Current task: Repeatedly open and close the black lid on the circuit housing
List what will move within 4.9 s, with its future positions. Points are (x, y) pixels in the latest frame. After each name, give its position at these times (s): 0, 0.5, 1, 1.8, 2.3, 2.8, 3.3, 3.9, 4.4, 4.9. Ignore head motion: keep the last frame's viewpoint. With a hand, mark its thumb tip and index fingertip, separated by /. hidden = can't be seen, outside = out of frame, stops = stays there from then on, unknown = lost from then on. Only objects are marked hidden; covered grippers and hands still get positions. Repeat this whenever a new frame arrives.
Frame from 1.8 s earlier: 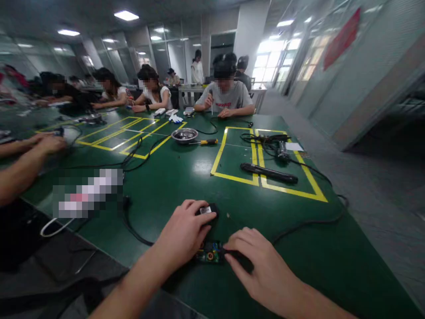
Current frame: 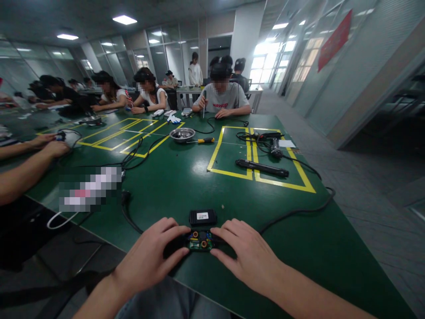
black lid with white label: (203, 217) (203, 217) (201, 212) (203, 230) (202, 213) (202, 213) (202, 213) (202, 213) (196, 218) (202, 228)
left hand: (184, 247)/(192, 234) (181, 235)/(184, 243) (202, 217)/(209, 207) (202, 233)/(212, 222) (191, 234)/(198, 221) (190, 244)/(196, 228) (182, 235)/(186, 239) (182, 231)/(186, 237) (195, 221)/(206, 216) (197, 233)/(216, 224)
right hand: (215, 251)/(209, 235) (226, 237)/(222, 243) (226, 238)/(224, 241) (227, 238)/(224, 242) (218, 244)/(211, 231) (217, 246)/(210, 230) (221, 241)/(215, 239) (226, 240)/(222, 244) (224, 240)/(220, 241) (226, 241)/(218, 232)

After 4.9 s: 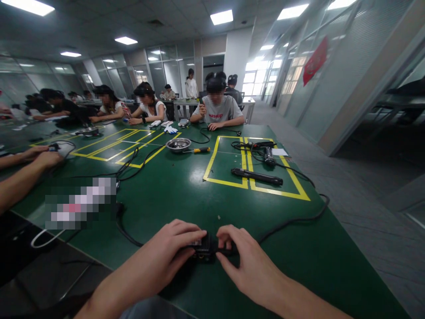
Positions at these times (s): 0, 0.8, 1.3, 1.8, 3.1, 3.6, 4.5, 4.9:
black lid with white label: (198, 241) (206, 243) (205, 249) (203, 245) (198, 228) (199, 229) (199, 233) (201, 225)
left hand: (193, 246)/(213, 236) (200, 249)/(215, 241) (199, 252)/(213, 247) (200, 257)/(214, 246) (178, 250)/(187, 245) (189, 233)/(199, 232) (199, 241)/(207, 235) (193, 239)/(200, 234)
right hand: (224, 255)/(216, 245) (223, 252)/(211, 237) (222, 254)/(210, 230) (211, 261)/(206, 247) (219, 253)/(210, 249) (224, 253)/(220, 258) (224, 256)/(221, 259) (219, 263)/(210, 249)

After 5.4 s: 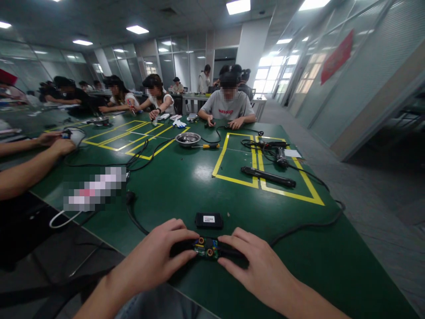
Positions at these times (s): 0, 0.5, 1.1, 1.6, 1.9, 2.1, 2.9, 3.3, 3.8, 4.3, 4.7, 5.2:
black lid with white label: (209, 220) (209, 220) (209, 220) (209, 220) (209, 240) (209, 247) (206, 224) (206, 224) (206, 224) (199, 217) (210, 245) (212, 243)
left hand: (193, 252)/(203, 243) (188, 241)/(189, 249) (188, 244)/(190, 252) (203, 225)/(213, 217) (202, 245)/(217, 236) (201, 255)/(218, 248) (192, 245)/(202, 232) (189, 242)/(197, 237) (188, 238)/(191, 245) (197, 219)/(203, 211) (207, 249)/(219, 241) (212, 251)/(219, 238)
right hand: (223, 258)/(215, 244) (229, 249)/(225, 255) (230, 249)/(225, 255) (231, 249)/(226, 254) (230, 253)/(227, 255) (230, 253)/(228, 256) (221, 258)/(214, 244) (221, 253)/(217, 242) (228, 247)/(226, 252) (226, 245)/(225, 251) (231, 250)/(233, 253) (231, 250)/(229, 249)

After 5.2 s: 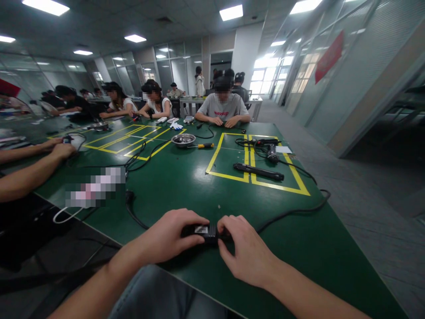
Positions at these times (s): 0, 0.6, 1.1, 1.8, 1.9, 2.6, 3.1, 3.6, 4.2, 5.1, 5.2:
black lid with white label: (203, 232) (203, 214) (203, 214) (203, 213) (202, 210) (183, 207) (186, 214) (203, 237) (207, 235) (199, 212) (199, 212)
left hand: (203, 240)/(210, 229) (186, 239)/(192, 236) (182, 237)/(187, 242) (196, 211)/(206, 210) (200, 211)/(203, 209) (184, 213)/(188, 202) (186, 220)/(193, 208) (195, 243)/(212, 236) (199, 244)/(212, 235) (191, 245)/(196, 229) (191, 246)/(197, 229)
right hand: (223, 240)/(220, 238) (214, 246)/(210, 237) (223, 237)/(221, 244) (223, 235)/(222, 241) (225, 239)/(222, 239) (226, 239)/(222, 241) (224, 240)/(225, 247) (224, 241)/(225, 247) (222, 248)/(215, 228) (216, 251)/(213, 237) (216, 250)/(213, 236)

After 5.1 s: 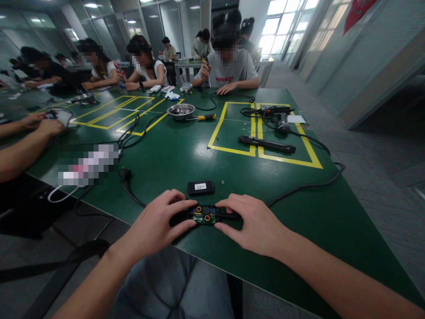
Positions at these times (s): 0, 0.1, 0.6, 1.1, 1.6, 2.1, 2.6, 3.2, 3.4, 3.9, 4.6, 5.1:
black lid with white label: (201, 188) (201, 188) (201, 188) (198, 187) (202, 211) (198, 188) (198, 188) (199, 189) (204, 206) (205, 210) (201, 191) (202, 190)
left hand: (193, 219)/(198, 205) (194, 220)/(199, 205) (181, 211)/(182, 219) (197, 193)/(202, 183) (199, 217)/(208, 205) (191, 209)/(194, 201) (188, 214)/(195, 206) (203, 195)/(210, 184) (206, 213)/(216, 198) (206, 217)/(219, 205) (202, 195)/(203, 190) (195, 216)/(200, 208)
right hand: (218, 224)/(216, 211) (218, 223)/(215, 211) (226, 212)/(225, 219) (224, 212)/(223, 217) (225, 215)/(224, 217) (215, 225)/(210, 210) (219, 222)/(215, 212) (227, 216)/(227, 214) (229, 217)/(230, 214) (228, 216)/(230, 217) (221, 220)/(215, 209) (220, 219)/(213, 207)

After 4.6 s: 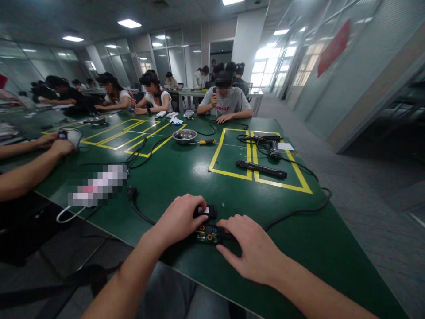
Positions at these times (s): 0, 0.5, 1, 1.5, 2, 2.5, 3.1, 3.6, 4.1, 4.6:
black lid with white label: (204, 212) (204, 211) (204, 211) (208, 226) (207, 228) (207, 214) (205, 216) (205, 216) (205, 216) (209, 235)
black circuit housing with cables: (208, 234) (208, 233) (208, 232) (210, 235) (208, 237) (208, 233) (206, 237) (207, 237) (209, 237) (211, 244)
left hand: (204, 216)/(205, 211) (197, 238)/(203, 229) (193, 222)/(198, 230) (207, 232)/(220, 226) (204, 232)/(214, 225) (196, 223)/(208, 217) (188, 235)/(193, 236) (190, 234)/(192, 239) (202, 217)/(207, 216) (203, 241)/(216, 230)
right hand: (223, 243)/(217, 231) (221, 242)/(215, 229) (228, 233)/(227, 239) (229, 237)/(228, 237) (229, 238)/(228, 238) (223, 242)/(215, 230) (225, 245)/(216, 232) (230, 239)/(224, 242) (231, 239)/(227, 240) (234, 240)/(238, 241)

